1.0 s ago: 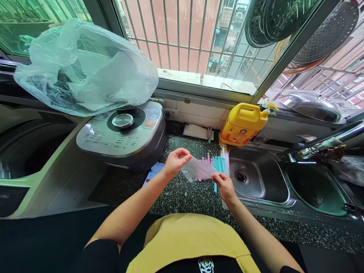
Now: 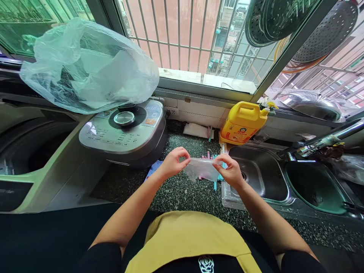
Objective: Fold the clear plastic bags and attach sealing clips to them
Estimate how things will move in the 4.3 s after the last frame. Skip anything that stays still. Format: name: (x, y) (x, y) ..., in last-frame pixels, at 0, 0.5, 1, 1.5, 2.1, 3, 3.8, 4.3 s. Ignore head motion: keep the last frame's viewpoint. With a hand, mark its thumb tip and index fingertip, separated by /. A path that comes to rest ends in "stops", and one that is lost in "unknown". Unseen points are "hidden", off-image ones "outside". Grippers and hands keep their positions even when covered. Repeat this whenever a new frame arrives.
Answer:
small clear plastic bag: (201, 168) (195, 168) (198, 169) (197, 162) (194, 163) (199, 169) (202, 166) (203, 166)
left hand: (191, 160)/(190, 163) (190, 161)/(188, 159) (194, 162)/(191, 165) (198, 157)/(195, 159) (188, 154)/(183, 156) (199, 165)/(196, 164) (183, 163)/(182, 170) (184, 165)/(182, 168)
right hand: (211, 163)/(212, 164) (203, 163)/(204, 167) (200, 157)/(199, 160) (199, 158)/(198, 152) (210, 162)/(213, 165) (201, 156)/(202, 160) (217, 150)/(217, 153) (221, 151)/(221, 154)

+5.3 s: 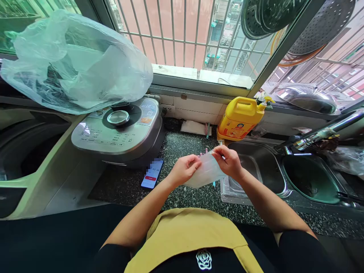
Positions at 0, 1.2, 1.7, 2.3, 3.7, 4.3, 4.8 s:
small clear plastic bag: (205, 171) (195, 160) (193, 153) (193, 161) (198, 172) (202, 168) (198, 174)
left hand: (201, 162)/(200, 165) (184, 142)/(185, 146) (177, 138)/(178, 142) (185, 146)/(187, 148) (175, 167)/(171, 165) (187, 161)/(184, 164) (175, 171)/(174, 168)
right hand: (213, 153)/(214, 156) (216, 155)/(216, 155) (198, 168)/(200, 170) (208, 153)/(209, 142) (206, 155)/(208, 161) (213, 155)/(214, 159) (203, 161)/(207, 166)

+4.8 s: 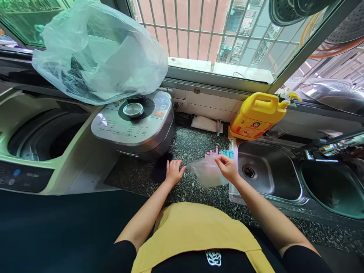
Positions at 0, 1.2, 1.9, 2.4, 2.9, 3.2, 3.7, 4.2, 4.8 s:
small clear plastic bag: (208, 171) (207, 178) (204, 171) (204, 168) (201, 171) (202, 171) (201, 163) (207, 163) (207, 160)
left hand: (184, 167)/(182, 163) (194, 171)/(193, 175) (188, 165)/(187, 169) (202, 164)/(200, 159) (197, 168)/(194, 169) (205, 162)/(202, 163) (191, 156)/(188, 157) (205, 156)/(206, 157) (200, 152)/(199, 156)
right hand: (214, 159)/(216, 165) (213, 164)/(214, 169) (218, 158)/(218, 164) (209, 161)/(210, 166) (210, 158)/(209, 163) (205, 161)/(203, 161) (215, 161)/(217, 164) stops

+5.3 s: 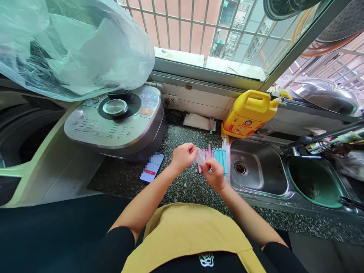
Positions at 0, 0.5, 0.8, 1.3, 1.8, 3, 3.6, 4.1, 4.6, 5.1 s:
small clear plastic bag: (200, 157) (196, 159) (199, 159) (198, 159) (200, 161) (199, 172) (201, 160) (201, 161) (200, 166) (200, 168)
left hand: (196, 149)/(193, 155) (191, 156)/(190, 158) (196, 155)/(196, 155) (195, 159)/(196, 151) (197, 161)/(191, 144) (201, 170)/(197, 173) (188, 172)/(192, 169) (171, 161)/(171, 153) (203, 161)/(198, 165) (200, 162)/(195, 167)
right hand: (202, 164)/(205, 168) (202, 165)/(201, 168) (196, 168)/(194, 168) (196, 166)/(196, 162) (209, 153)/(210, 155) (206, 155)/(207, 158) (219, 145)/(219, 148) (217, 149)/(217, 153) (209, 157)/(212, 156) (203, 155)/(205, 157)

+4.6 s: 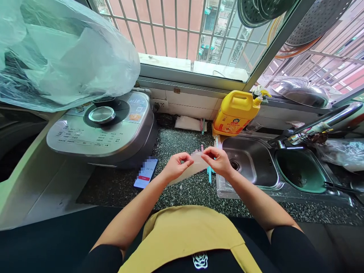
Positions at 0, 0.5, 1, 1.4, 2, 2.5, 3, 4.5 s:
small clear plastic bag: (192, 166) (192, 168) (190, 167) (184, 169) (191, 166) stops
left hand: (195, 161)/(191, 165) (192, 163)/(188, 168) (191, 163)/(186, 168) (188, 161)/(187, 149) (196, 162)/(195, 152) (196, 156)/(193, 157) (192, 161)/(189, 165) (186, 172)/(186, 169)
right hand: (200, 156)/(203, 156) (194, 156)/(196, 158) (196, 155)/(197, 153) (196, 161)/(198, 164) (191, 162)/(195, 165) (193, 162)/(195, 166) (196, 163)/(197, 158) (193, 157)/(197, 159)

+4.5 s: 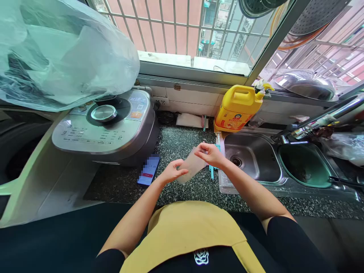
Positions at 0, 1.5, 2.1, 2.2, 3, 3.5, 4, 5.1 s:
small clear plastic bag: (192, 165) (173, 170) (171, 172) (170, 171) (181, 168) stops
pink sealing clip: hidden (196, 159) (190, 163) (188, 160) (192, 163) (192, 163) (192, 163) (190, 159)
left hand: (188, 168)/(188, 165) (175, 164)/(179, 165) (173, 166)/(177, 167) (172, 165)/(176, 166) (185, 159)/(187, 162) (186, 157)/(185, 167) (185, 155)/(184, 163) (182, 151)/(182, 161)
right hand: (195, 153)/(199, 155) (193, 171)/(196, 168) (194, 168)/(193, 166) (192, 167)/(192, 167) (196, 166)/(196, 165) (198, 168)/(197, 166) (198, 168)/(196, 165) (196, 162)/(194, 160)

